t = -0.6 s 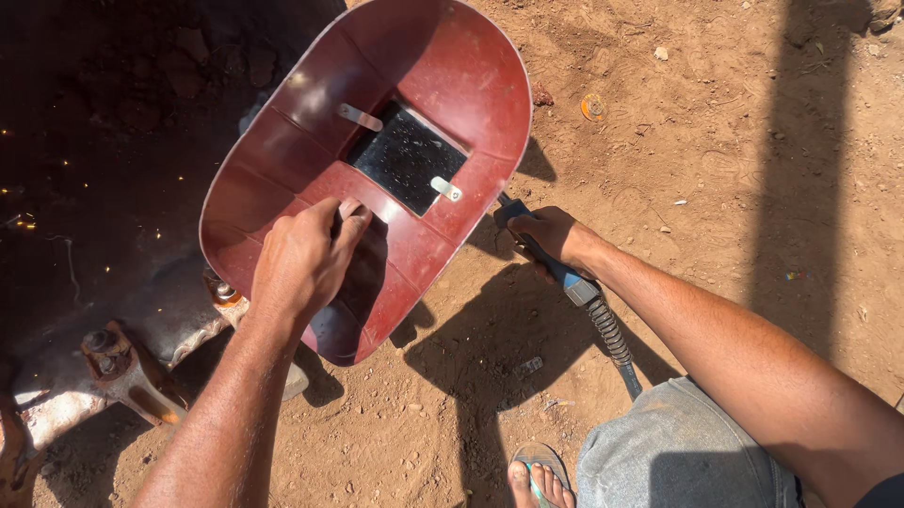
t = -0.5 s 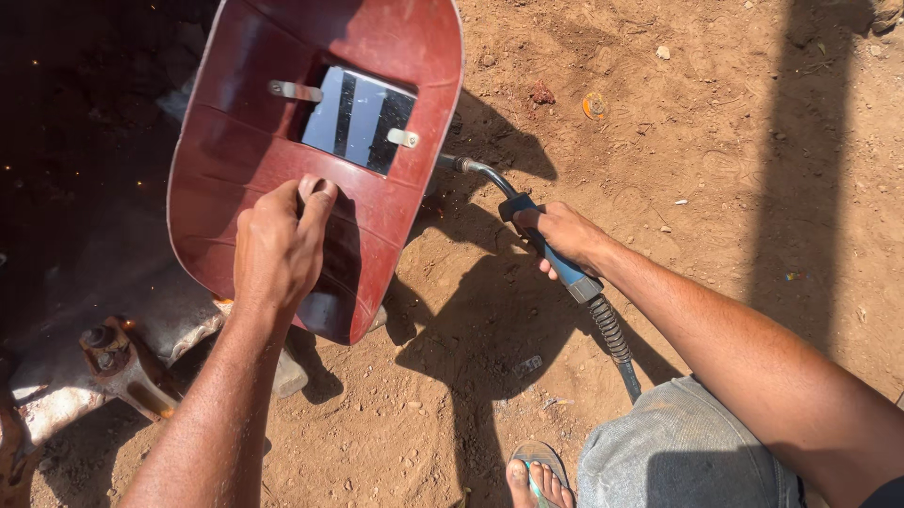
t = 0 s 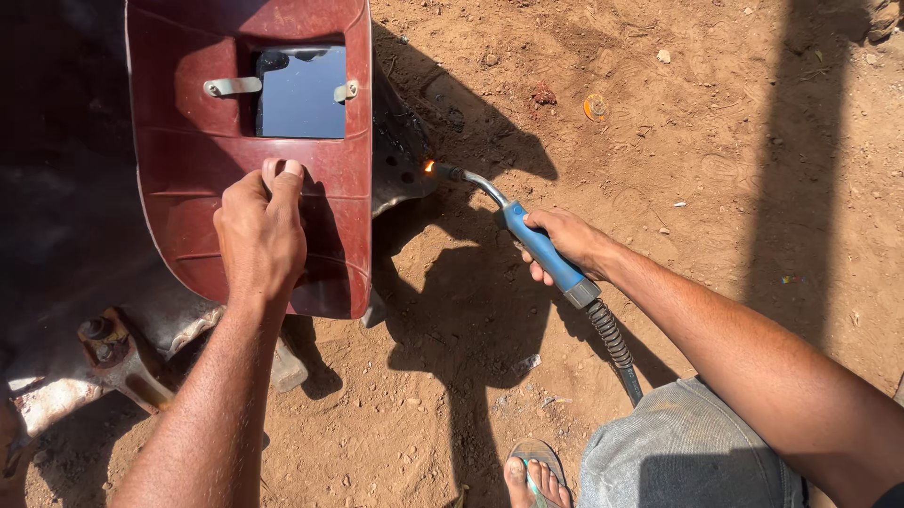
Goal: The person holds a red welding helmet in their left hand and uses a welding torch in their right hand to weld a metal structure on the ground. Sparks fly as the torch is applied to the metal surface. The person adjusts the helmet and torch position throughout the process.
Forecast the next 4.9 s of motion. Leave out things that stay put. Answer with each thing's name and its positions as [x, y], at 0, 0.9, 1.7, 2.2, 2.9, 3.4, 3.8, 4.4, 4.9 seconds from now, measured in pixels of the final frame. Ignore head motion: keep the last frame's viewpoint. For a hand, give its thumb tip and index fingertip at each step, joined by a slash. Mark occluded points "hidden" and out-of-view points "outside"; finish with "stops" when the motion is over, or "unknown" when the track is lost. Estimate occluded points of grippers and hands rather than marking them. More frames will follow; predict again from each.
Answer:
red handheld welding shield: [254, 127] [72, 91] outside outside outside outside [4, 152] [202, 160] [338, 124]
blue-handled welding torch: [537, 243] [567, 206] [531, 180] [523, 175] [543, 184] [542, 192] [535, 198] [548, 193] [565, 188]
left hand: [288, 161]/[292, 212] [144, 134]/[189, 165] outside/[26, 219] outside/[43, 225] [76, 179]/[119, 231] [101, 173]/[142, 226] [106, 178]/[147, 226] [231, 168]/[251, 197] [330, 166]/[320, 184]
right hand: [531, 216]/[524, 240] [547, 189]/[553, 202] [505, 183]/[526, 153] [498, 181]/[516, 154] [520, 183]/[531, 176] [520, 185]/[526, 188] [514, 194]/[520, 191] [530, 184]/[537, 188] [553, 179]/[557, 194]

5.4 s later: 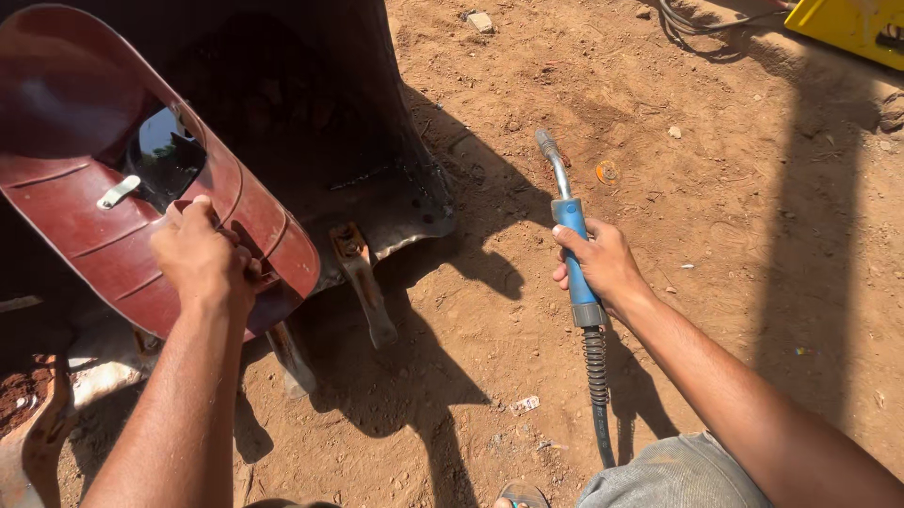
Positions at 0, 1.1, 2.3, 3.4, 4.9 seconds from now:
red handheld welding shield: [141, 176] [135, 182] [155, 184] [167, 185] [168, 187]
blue-handled welding torch: [573, 240] [566, 243] [558, 247] stops
left hand: [203, 198]/[215, 219] [194, 202]/[210, 231] [203, 201]/[228, 231] stops
right hand: [556, 231]/[561, 236] [549, 235]/[553, 237] [543, 239]/[546, 240] [538, 244]/[543, 243] [536, 244]/[540, 245]

